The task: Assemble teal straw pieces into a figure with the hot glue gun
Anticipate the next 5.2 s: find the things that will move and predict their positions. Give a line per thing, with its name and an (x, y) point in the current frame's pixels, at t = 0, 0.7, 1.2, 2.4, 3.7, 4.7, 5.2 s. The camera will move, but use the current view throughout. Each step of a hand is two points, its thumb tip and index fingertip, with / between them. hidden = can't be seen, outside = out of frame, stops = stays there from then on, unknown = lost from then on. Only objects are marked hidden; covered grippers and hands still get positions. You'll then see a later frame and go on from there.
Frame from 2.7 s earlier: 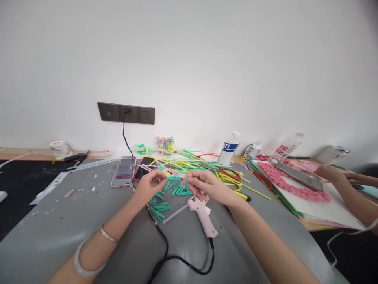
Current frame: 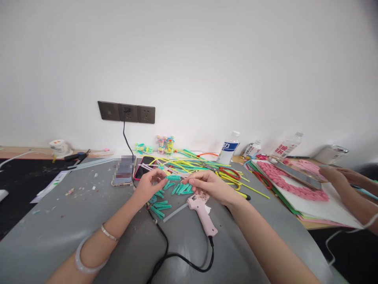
right hand: (188, 180)/(183, 184) (189, 173)/(191, 173) (176, 176)/(178, 178) (178, 178)/(175, 181) (181, 181)/(181, 173) (177, 185)/(178, 177) (179, 184)/(177, 178)

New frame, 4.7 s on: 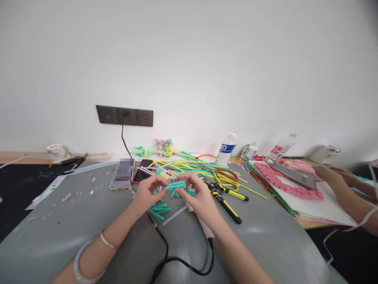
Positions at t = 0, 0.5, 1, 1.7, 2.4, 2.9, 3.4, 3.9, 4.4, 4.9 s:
right hand: (176, 187)/(177, 180) (178, 187)/(176, 181) (177, 186)/(177, 182) (177, 184)/(176, 185) (175, 189)/(176, 187) (178, 191)/(177, 189) (178, 190)/(178, 189) (181, 189)/(180, 195) (182, 191)/(182, 195) (181, 190)/(178, 195)

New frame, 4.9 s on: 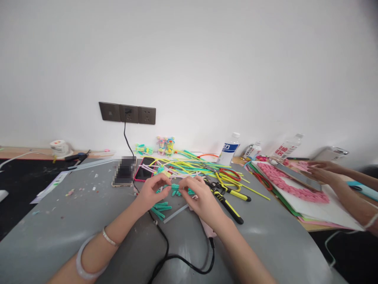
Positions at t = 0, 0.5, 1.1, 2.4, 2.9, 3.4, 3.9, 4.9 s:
teal straw piece assembly: (175, 186) (176, 189) (177, 189) (169, 178) (170, 180) (170, 182) stops
left hand: (170, 187)/(170, 186) (171, 188)/(172, 189) (171, 187)/(172, 190) (164, 181)/(165, 182) (164, 181)/(165, 183) (166, 183)/(168, 182) stops
right hand: (183, 188)/(180, 194) (184, 190)/(183, 195) (184, 191)/(183, 195) (176, 180)/(173, 179) (176, 182)/(174, 182) (176, 184)/(175, 184) (176, 183)/(173, 186) (174, 186)/(172, 185)

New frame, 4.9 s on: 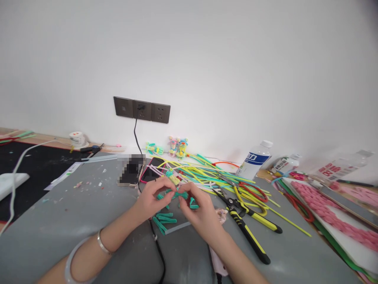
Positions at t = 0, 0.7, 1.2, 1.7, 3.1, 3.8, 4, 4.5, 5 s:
left hand: (174, 191)/(176, 194) (177, 199)/(179, 189) (178, 200)/(179, 199) (176, 198)/(179, 191) (179, 199)/(176, 196) (176, 195)/(177, 191) (176, 196)/(177, 195) (173, 191)/(180, 187) (178, 195)/(183, 194)
right hand: (181, 197)/(179, 196) (180, 192)/(180, 193) (180, 196)/(178, 195) (182, 193)/(181, 193) (179, 195)/(180, 196) (180, 195)/(179, 191) (180, 195)/(179, 194) (181, 196)/(183, 191) (177, 204)/(176, 196)

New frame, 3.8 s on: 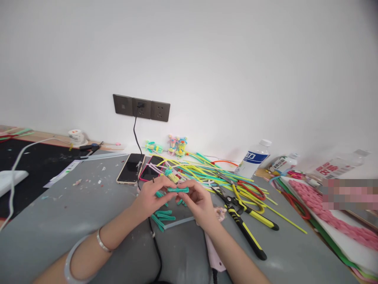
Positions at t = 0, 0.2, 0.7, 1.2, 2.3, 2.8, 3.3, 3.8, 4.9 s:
teal straw piece assembly: (178, 190) (180, 192) (179, 190) (180, 196) (177, 189) (176, 189) (179, 188) (179, 184) (179, 181)
left hand: (176, 193)/(176, 189) (175, 194)/(176, 193) (173, 189)/(179, 185) (177, 193)/(182, 192) (176, 193)/(179, 187) (175, 192)/(175, 188) (176, 192)/(176, 185) (174, 186)/(172, 184) (173, 183)/(172, 181)
right hand: (179, 192)/(178, 189) (179, 193)/(178, 192) (180, 194)/(182, 188) (176, 201)/(175, 194) (182, 192)/(182, 192) (184, 191)/(184, 194) (186, 187)/(187, 189) (192, 182)/(192, 172) (198, 182)/(201, 169)

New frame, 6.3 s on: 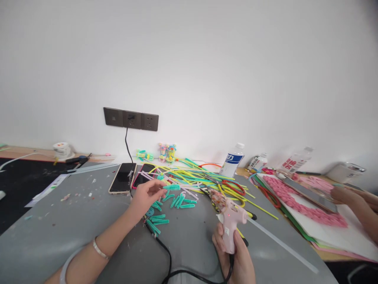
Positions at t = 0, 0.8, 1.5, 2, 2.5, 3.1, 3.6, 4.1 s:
pink hot glue gun: (231, 220) (201, 214) (199, 215) (201, 216) (203, 215) (205, 214) stops
right hand: (233, 228)/(223, 233) (200, 221)/(192, 231) (199, 221)/(193, 235) (200, 222)/(190, 227) (201, 221)/(189, 224) (202, 220)/(191, 222) (206, 218)/(196, 225) (205, 222)/(194, 224)

